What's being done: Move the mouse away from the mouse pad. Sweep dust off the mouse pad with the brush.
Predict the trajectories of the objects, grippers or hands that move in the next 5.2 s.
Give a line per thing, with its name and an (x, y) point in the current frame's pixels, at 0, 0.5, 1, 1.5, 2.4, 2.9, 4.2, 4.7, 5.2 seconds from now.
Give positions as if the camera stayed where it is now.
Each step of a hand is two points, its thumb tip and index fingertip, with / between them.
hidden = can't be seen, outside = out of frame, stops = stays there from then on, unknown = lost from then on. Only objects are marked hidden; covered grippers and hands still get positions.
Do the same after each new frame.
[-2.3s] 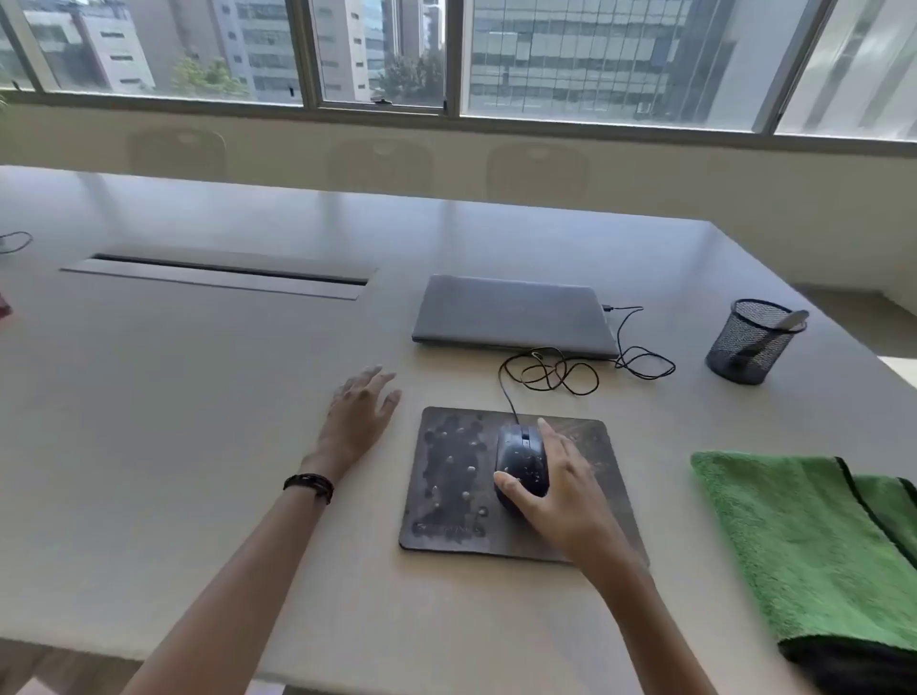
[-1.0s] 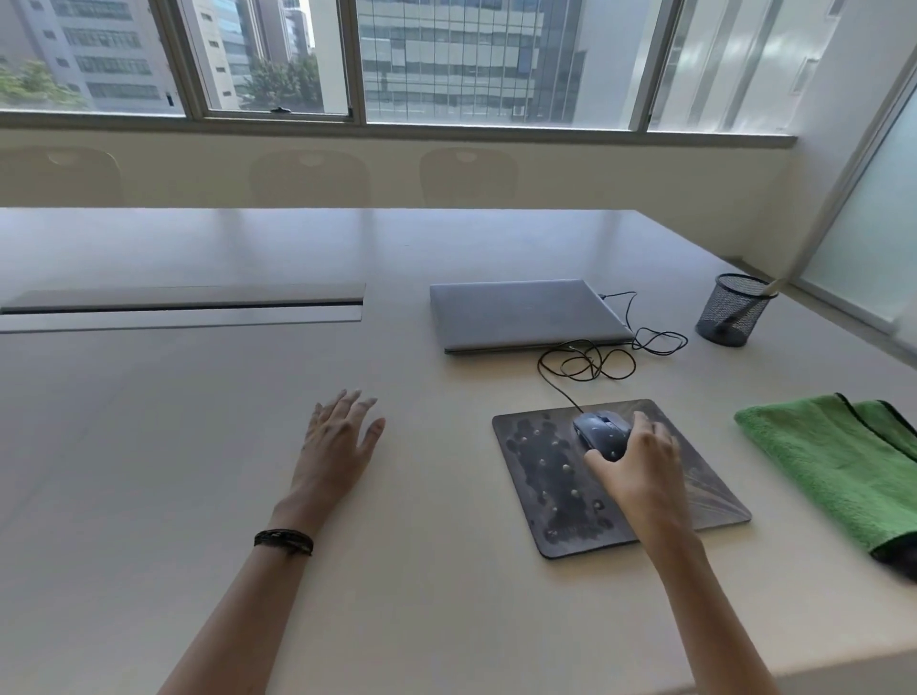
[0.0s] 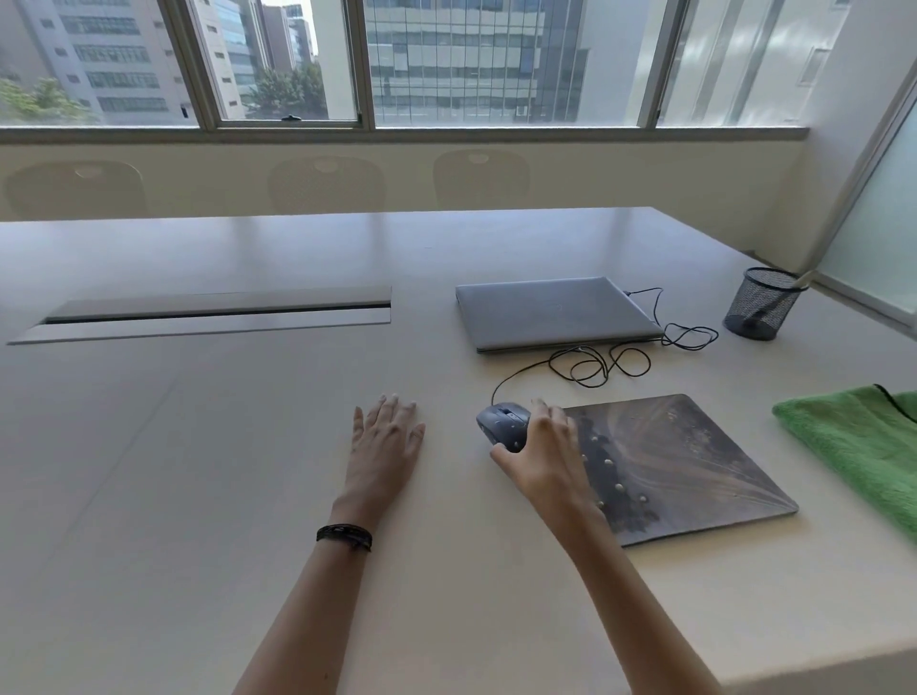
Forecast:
black wired mouse: (507, 427) (471, 440) (465, 442) (456, 443) (466, 455) stops
small wooden-handled brush: (778, 298) (778, 298) (778, 298) (778, 298) (778, 298) (778, 298) (778, 298) (779, 295) (812, 276)
left hand: (418, 420)/(408, 393) (417, 421)/(407, 392) (417, 421)/(408, 392) (416, 422)/(409, 393) (416, 421)/(407, 393) (430, 399)/(419, 377) (674, 383)/(651, 375) (673, 377)/(650, 370) (673, 376)/(651, 367)
right hand: (498, 442)/(533, 399) (465, 451)/(499, 401) (453, 455)/(488, 412) (424, 452)/(481, 400) (492, 438)/(495, 390) (618, 436)/(600, 411) (841, 282)/(834, 259) (800, 282)/(794, 285) (841, 256)/(835, 260)

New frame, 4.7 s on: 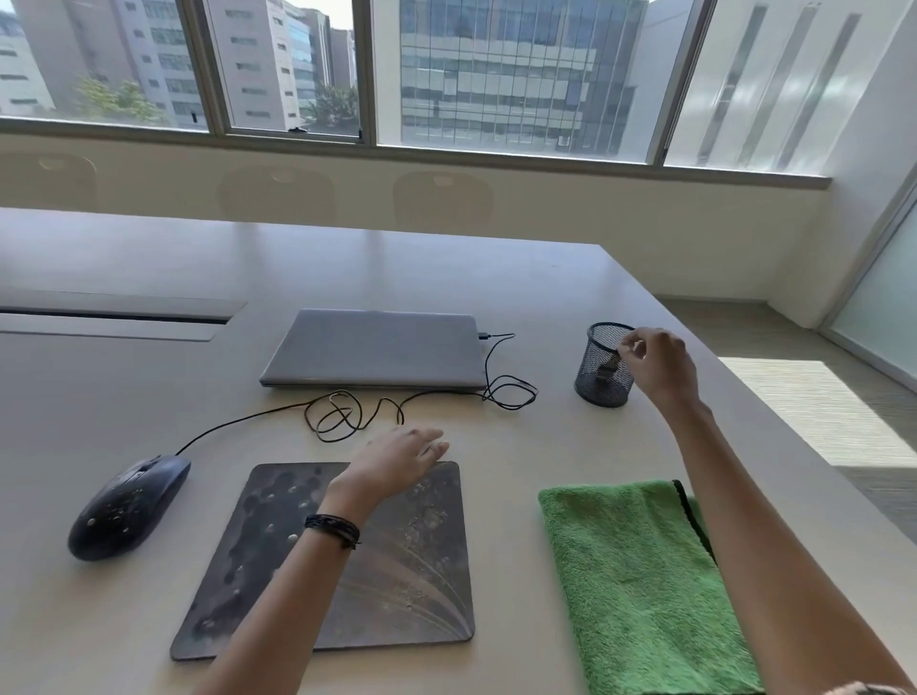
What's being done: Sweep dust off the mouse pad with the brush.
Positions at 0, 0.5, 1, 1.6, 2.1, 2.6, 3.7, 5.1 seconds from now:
small wooden-handled brush: (619, 357) (632, 339) (531, 363) (381, 454) (390, 443) (424, 439) (433, 430) (476, 434)
left hand: (445, 440)/(441, 426) (441, 439)/(440, 424) (377, 439)/(386, 425) (351, 486)/(364, 455) stops
right hand: (627, 345)/(626, 347) (647, 320)/(645, 325) (550, 325)/(547, 331) (384, 410)/(380, 409) (379, 415)/(383, 430) (417, 402)/(425, 429) (427, 402)/(429, 428) (469, 402)/(474, 429)

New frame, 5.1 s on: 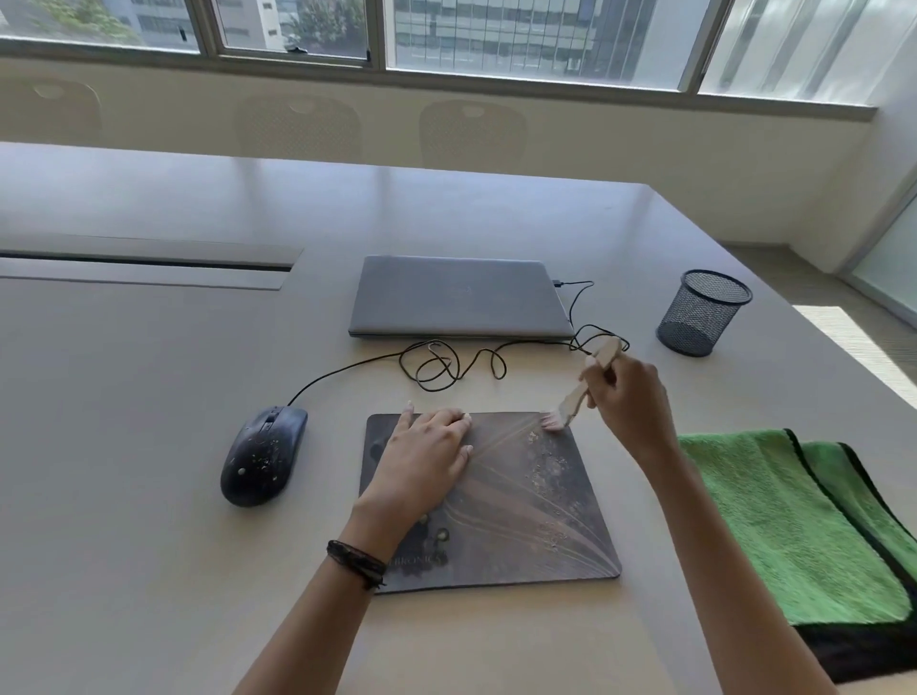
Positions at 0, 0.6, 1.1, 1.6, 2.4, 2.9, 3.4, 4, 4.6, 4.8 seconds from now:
small wooden-handled brush: (585, 385) (601, 383) (602, 399) (597, 408) (600, 404) (603, 411) (607, 408) (596, 390) (577, 402) (563, 419)
right hand: (588, 354)/(588, 381) (604, 351)/(596, 379) (598, 369)/(594, 399) (592, 376)/(590, 410) (594, 385)/(588, 409) (594, 383)/(595, 418) (600, 376)/(597, 410) (589, 379)/(581, 392) (571, 405)/(569, 413) (564, 421)/(554, 427)

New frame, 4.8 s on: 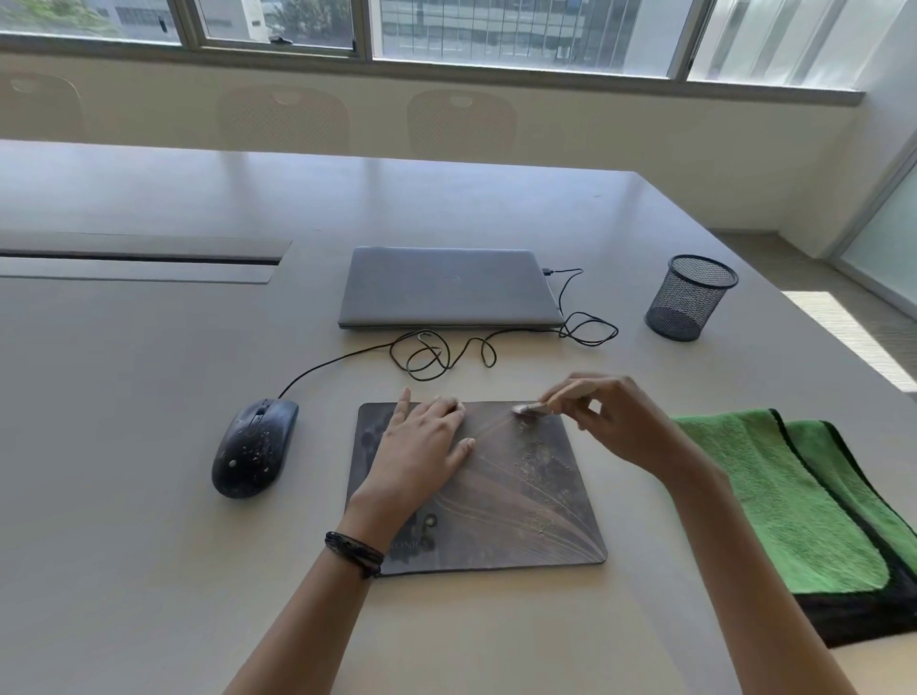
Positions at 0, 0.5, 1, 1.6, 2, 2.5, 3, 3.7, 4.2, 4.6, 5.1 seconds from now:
small wooden-handled brush: (552, 404) (548, 404) (543, 411) (537, 404) (547, 423) (551, 434) (537, 433) (532, 407) (507, 408) (504, 416) (495, 429)
left hand: (475, 431)/(466, 397) (474, 432)/(467, 399) (454, 422)/(467, 397) (472, 428)/(466, 398) (471, 429)/(468, 399) (472, 430)/(471, 397) (471, 429)/(471, 397) (459, 417)/(469, 400) (456, 417)/(467, 397) stops
right hand: (553, 406)/(544, 412) (543, 410)/(538, 417) (538, 416)/(529, 421) (538, 409)/(523, 412) (547, 427)/(537, 433) (547, 432)/(537, 436) (536, 432)/(528, 436) (532, 412)/(519, 411) (502, 412)/(492, 412) (497, 419)/(487, 415) (489, 434)/(477, 431)

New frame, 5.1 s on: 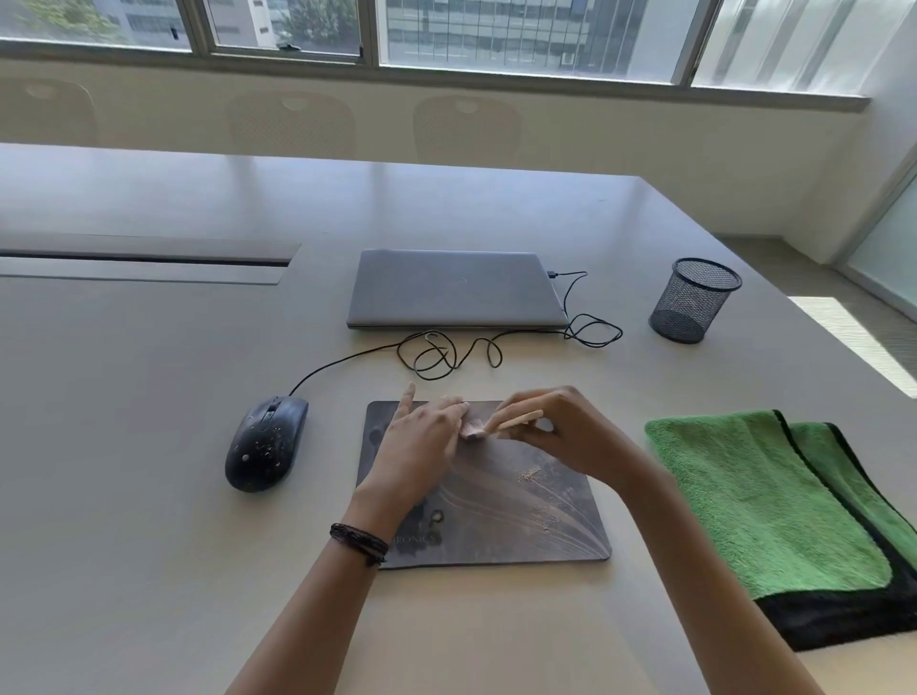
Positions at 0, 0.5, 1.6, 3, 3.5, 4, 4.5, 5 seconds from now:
small wooden-handled brush: (502, 426) (521, 414) (520, 418) (535, 407) (565, 416) (574, 423) (579, 417) (593, 428)
right hand: (496, 431)/(484, 428) (514, 420)/(502, 420) (514, 423)/(513, 429) (536, 406)/(528, 415) (562, 416)/(557, 421) (573, 425)/(565, 433) (576, 418)/(569, 430) (589, 433)/(581, 438)

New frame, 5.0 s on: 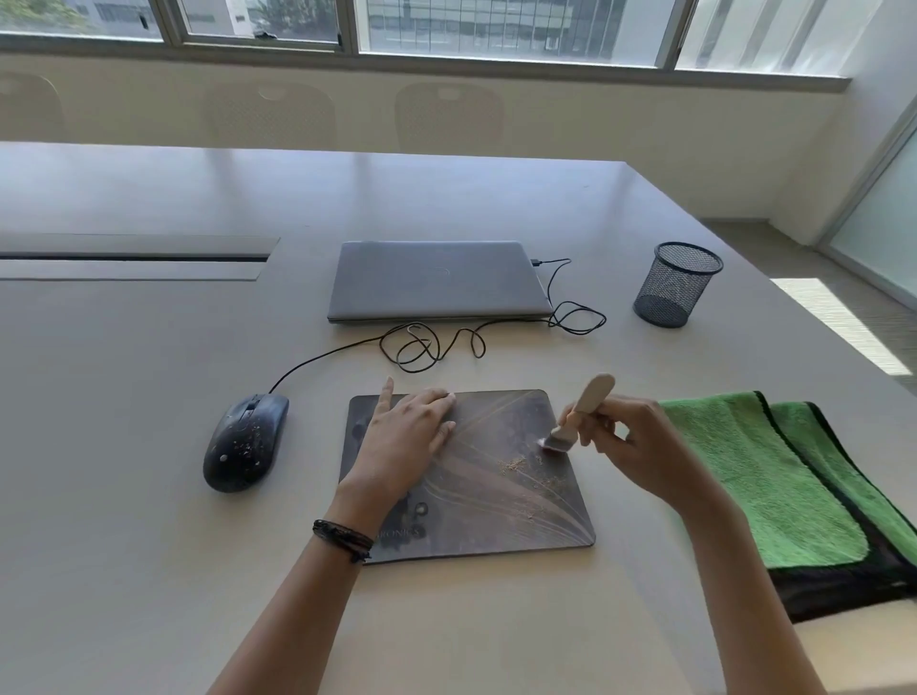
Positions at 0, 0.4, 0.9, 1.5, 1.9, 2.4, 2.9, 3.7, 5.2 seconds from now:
small wooden-handled brush: (576, 416) (587, 419) (597, 429) (604, 450) (613, 454) (621, 474) (620, 487) (607, 483) (554, 468)
right hand: (572, 420)/(563, 426) (583, 414)/(580, 429) (593, 429)/(579, 434) (595, 450)/(589, 462) (605, 454)/(595, 465) (608, 471)/(604, 484) (611, 478)/(603, 493) (594, 474)/(587, 486) (548, 466)/(534, 478)

